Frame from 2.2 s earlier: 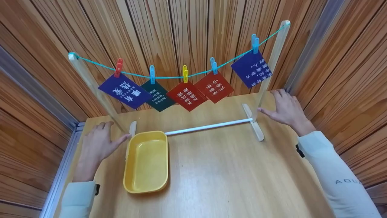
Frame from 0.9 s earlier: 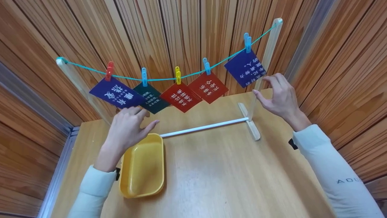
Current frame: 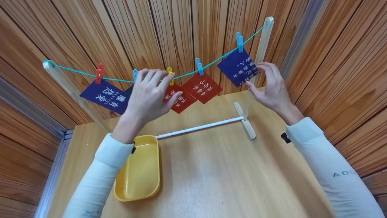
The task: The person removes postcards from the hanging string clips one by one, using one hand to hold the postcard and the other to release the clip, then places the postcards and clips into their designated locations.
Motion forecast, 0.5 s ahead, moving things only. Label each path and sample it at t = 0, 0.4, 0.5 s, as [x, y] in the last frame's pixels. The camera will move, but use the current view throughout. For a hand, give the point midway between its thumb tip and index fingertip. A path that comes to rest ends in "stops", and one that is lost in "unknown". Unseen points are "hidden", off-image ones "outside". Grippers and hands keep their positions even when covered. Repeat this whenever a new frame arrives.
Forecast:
left hand: [180, 84] [195, 71] [200, 68]

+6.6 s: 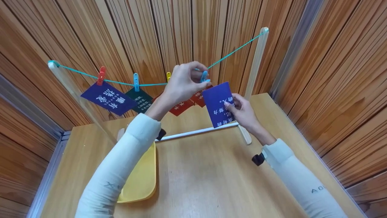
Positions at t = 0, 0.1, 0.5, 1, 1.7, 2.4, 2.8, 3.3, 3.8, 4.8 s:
purple postcard: [220, 105] [218, 107] [212, 113] [207, 122] [198, 135] [196, 145] [194, 149] [187, 155] [182, 162] [178, 162]
blue clothespin: [204, 78] [201, 81] [187, 91] [177, 104] [161, 118] [152, 131] [147, 137] hidden hidden hidden
left hand: [212, 78] [209, 83] [195, 93] [184, 106] [172, 120] [161, 133] [155, 139] [147, 145] [145, 146] [144, 149]
right hand: [228, 100] [227, 103] [221, 108] [214, 118] [206, 131] [203, 141] [200, 146] [194, 152] [188, 157] [186, 158]

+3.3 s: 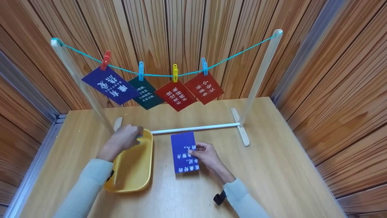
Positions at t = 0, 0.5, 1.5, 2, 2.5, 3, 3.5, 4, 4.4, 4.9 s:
purple postcard: [185, 153] [178, 159] [174, 159] stops
right hand: [192, 150] [185, 155] [183, 156] [183, 154] [184, 154] [184, 155] [184, 156] [184, 150] [186, 148] [198, 142]

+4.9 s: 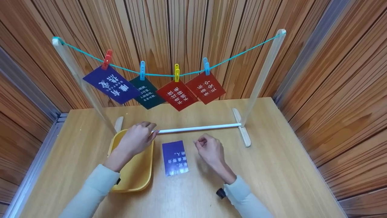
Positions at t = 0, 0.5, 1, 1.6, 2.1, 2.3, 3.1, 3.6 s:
left hand: [161, 130] [168, 124] [176, 114] [182, 103] [190, 90] [191, 84] [203, 70] [208, 70]
right hand: [199, 142] [205, 131] [207, 120] [211, 114] [214, 105] [216, 100] [218, 87] [213, 85]

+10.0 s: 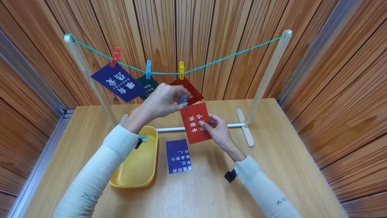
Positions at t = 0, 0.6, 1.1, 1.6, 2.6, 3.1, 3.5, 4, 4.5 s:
red postcard: [197, 123] [192, 133] [186, 139] [182, 148] [179, 156] stops
blue clothespin: [183, 100] [175, 110] [164, 120] [152, 131] [144, 143] [144, 144] hidden hidden hidden
left hand: [191, 101] [183, 112] [173, 122] [161, 132] [150, 146] [148, 145] unknown
right hand: [202, 120] [197, 130] [192, 136] [188, 144] [184, 152] [187, 154] stops

